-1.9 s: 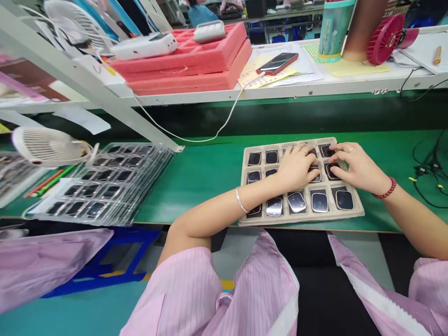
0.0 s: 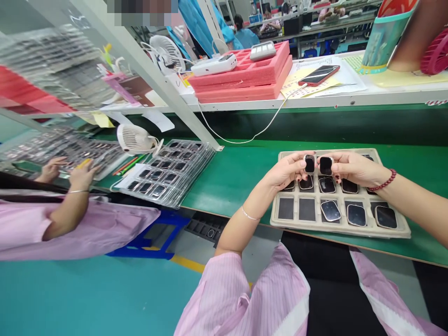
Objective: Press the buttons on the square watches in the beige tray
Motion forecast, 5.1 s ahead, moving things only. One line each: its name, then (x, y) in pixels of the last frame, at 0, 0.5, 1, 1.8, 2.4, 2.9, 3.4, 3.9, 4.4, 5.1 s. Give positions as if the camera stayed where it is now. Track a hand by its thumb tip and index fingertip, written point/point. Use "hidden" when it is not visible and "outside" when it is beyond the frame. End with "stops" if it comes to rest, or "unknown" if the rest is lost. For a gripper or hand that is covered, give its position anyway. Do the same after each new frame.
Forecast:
left hand: (310, 163)/(314, 155) (307, 172)/(312, 158) (308, 168)/(311, 160) (308, 170)/(310, 163) (309, 168)/(310, 163) (310, 172)/(308, 162) (309, 171)/(307, 162) (312, 171)/(309, 152) (309, 174)/(312, 157) (311, 170)/(312, 166)

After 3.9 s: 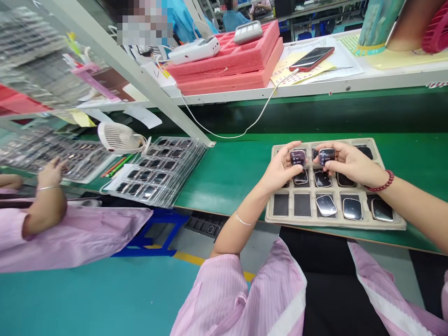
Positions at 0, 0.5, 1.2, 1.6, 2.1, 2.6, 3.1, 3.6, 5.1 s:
left hand: (307, 164)/(303, 145) (304, 168)/(307, 149) (306, 164)/(306, 159) (306, 164)/(306, 158) (305, 166)/(304, 155) (304, 166)/(304, 155) (307, 168)/(304, 152) stops

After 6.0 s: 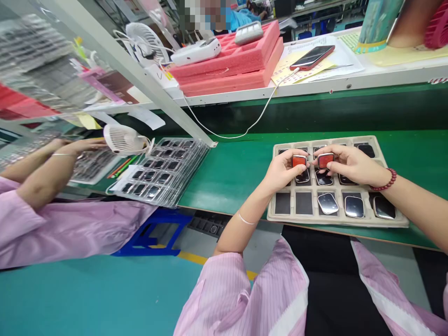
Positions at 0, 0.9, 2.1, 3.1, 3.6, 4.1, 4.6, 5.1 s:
left hand: (310, 168)/(307, 157) (308, 160)/(307, 161) (308, 171)/(309, 155) (309, 165)/(311, 153) (305, 159)/(311, 160) (309, 171)/(311, 156) stops
right hand: (322, 169)/(312, 158) (321, 165)/(316, 163) (325, 170)/(312, 156) (321, 170)/(320, 164) (324, 162)/(323, 162) (327, 170)/(317, 156) (326, 168)/(316, 156) (325, 172)/(312, 154)

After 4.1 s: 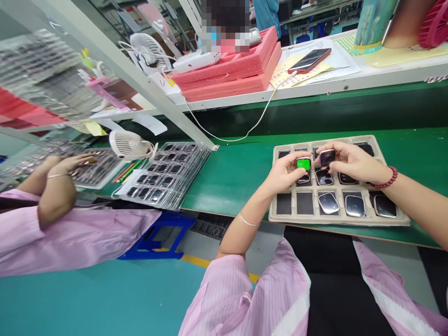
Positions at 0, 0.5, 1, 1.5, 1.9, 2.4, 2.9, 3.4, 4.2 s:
square smartwatch: (303, 164) (300, 163) (298, 160) (299, 149) (298, 149) (302, 159) (301, 161) (301, 161) (300, 165)
square smartwatch: (328, 158) (327, 157) (324, 158) (335, 141) (328, 147) (330, 155) (331, 158) stops
left hand: (309, 170)/(311, 155) (308, 167)/(309, 156) (308, 170)/(304, 149) (292, 144)/(303, 149) (296, 149)/(301, 149) (307, 167)/(308, 151) (306, 169)/(309, 151) (304, 170)/(308, 153) (307, 166)/(309, 158)
right hand: (327, 169)/(316, 155) (325, 167)/(315, 155) (325, 171)/(311, 153) (336, 132)/(319, 151) (331, 146)/(322, 150) (323, 166)/(319, 153) (325, 166)/(319, 156) (325, 167)/(318, 156) (322, 163)/(316, 158)

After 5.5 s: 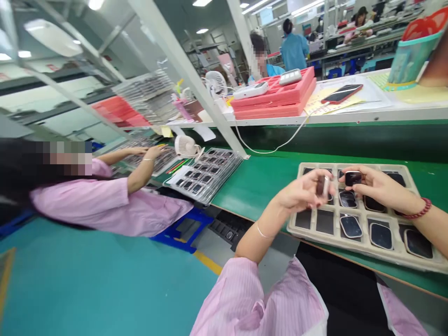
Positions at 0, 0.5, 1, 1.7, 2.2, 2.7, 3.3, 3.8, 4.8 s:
square smartwatch: (323, 186) (326, 181) (329, 177) (327, 179) (328, 177) (328, 173) (331, 176) (330, 176) (335, 179)
square smartwatch: (354, 178) (361, 179) (413, 311) (354, 177) (370, 176) (394, 174) (355, 175) (354, 179) hidden
right hand: (348, 186)/(341, 173) (364, 174)/(349, 170) unknown

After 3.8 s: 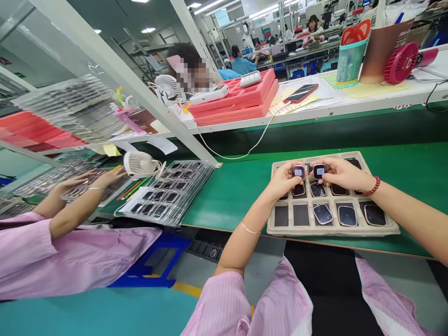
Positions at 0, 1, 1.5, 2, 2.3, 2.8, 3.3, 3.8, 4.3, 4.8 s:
square smartwatch: (298, 172) (303, 174) (304, 173) (298, 168) (296, 172) (280, 205) (279, 208) stops
square smartwatch: (320, 172) hidden hidden (314, 169) (319, 172) (307, 212) (304, 214) (302, 215) stops
square smartwatch: (323, 214) (323, 214) (323, 214) (323, 214) (323, 214) (323, 214) (323, 214) (323, 213) (304, 157) (308, 165)
square smartwatch: (347, 216) (347, 216) (347, 216) (347, 216) (347, 216) (347, 216) (347, 216) (358, 213) (329, 158) (326, 163)
left hand: (304, 180)/(305, 165) (308, 183)/(308, 160) (307, 183)/(311, 161) (302, 173)/(304, 160) (302, 177)/(302, 163) (283, 201)/(287, 198) (308, 212)/(311, 207) (326, 217)/(327, 215) (299, 157)/(306, 149) (309, 171)/(312, 158)

